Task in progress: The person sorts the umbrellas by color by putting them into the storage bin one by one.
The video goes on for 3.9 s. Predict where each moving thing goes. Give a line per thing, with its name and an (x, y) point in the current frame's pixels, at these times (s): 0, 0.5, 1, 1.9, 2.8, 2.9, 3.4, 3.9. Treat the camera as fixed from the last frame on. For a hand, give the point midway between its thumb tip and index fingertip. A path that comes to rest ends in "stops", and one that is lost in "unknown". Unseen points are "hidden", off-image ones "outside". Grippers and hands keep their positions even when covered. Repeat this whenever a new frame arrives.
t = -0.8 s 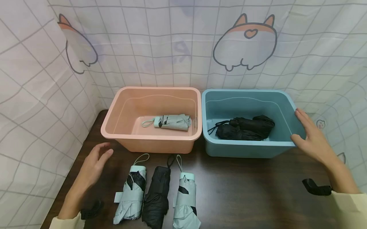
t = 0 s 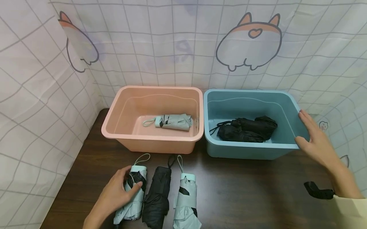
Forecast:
mint green folded umbrella: (133, 194) (133, 194) (135, 193) (135, 192) (134, 192) (132, 192) (126, 194) (119, 194)
left hand: (138, 171) (140, 175) (139, 176) (141, 177) (138, 177) (137, 178) (132, 178) (126, 174)

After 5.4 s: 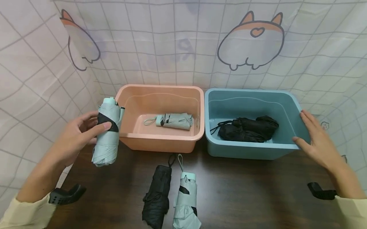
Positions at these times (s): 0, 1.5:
mint green folded umbrella: (108, 132) (126, 107)
left hand: (109, 118) (131, 94)

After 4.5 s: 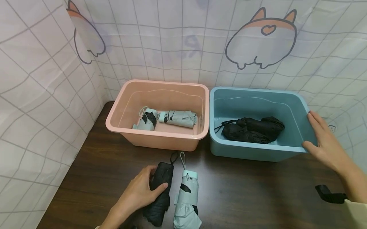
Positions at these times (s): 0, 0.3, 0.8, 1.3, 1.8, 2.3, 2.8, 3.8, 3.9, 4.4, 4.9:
black folded umbrella: (159, 193) (160, 193) (161, 193) (161, 193) (157, 192) (156, 196) (159, 191) (182, 154) (184, 148) (195, 117) (207, 104)
left hand: (162, 173) (163, 176) (165, 178) (165, 179) (162, 177) (161, 179) (163, 172) (184, 136) (185, 131) (199, 104) (210, 99)

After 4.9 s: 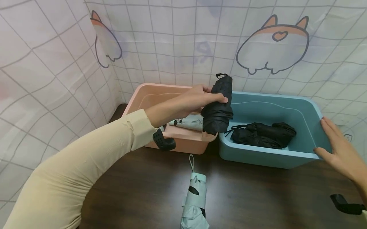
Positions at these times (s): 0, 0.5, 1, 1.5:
black folded umbrella: (218, 106) (228, 107) (230, 109) (233, 110)
left hand: (221, 102) (229, 104) (231, 106) (232, 107)

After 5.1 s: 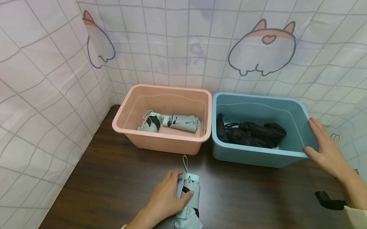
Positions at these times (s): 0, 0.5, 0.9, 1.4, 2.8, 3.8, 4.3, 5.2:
mint green folded umbrella: (188, 202) (189, 202) (190, 202) (190, 202) (187, 200) (172, 200) (155, 191) (158, 132)
left hand: (188, 180) (191, 183) (194, 187) (195, 190) (190, 193) (179, 185) (164, 173) (167, 121)

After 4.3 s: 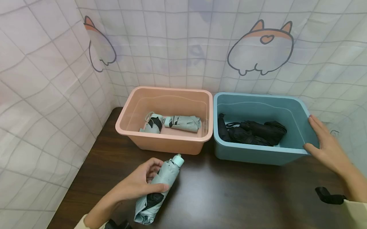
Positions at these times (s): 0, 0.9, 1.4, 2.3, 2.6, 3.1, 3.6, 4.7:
mint green folded umbrella: (159, 190) (160, 132) (163, 113) (173, 117) (174, 119) (178, 131) stops
left hand: (167, 172) (169, 121) (172, 105) (181, 116) (183, 119) (181, 115) (164, 112) (152, 125)

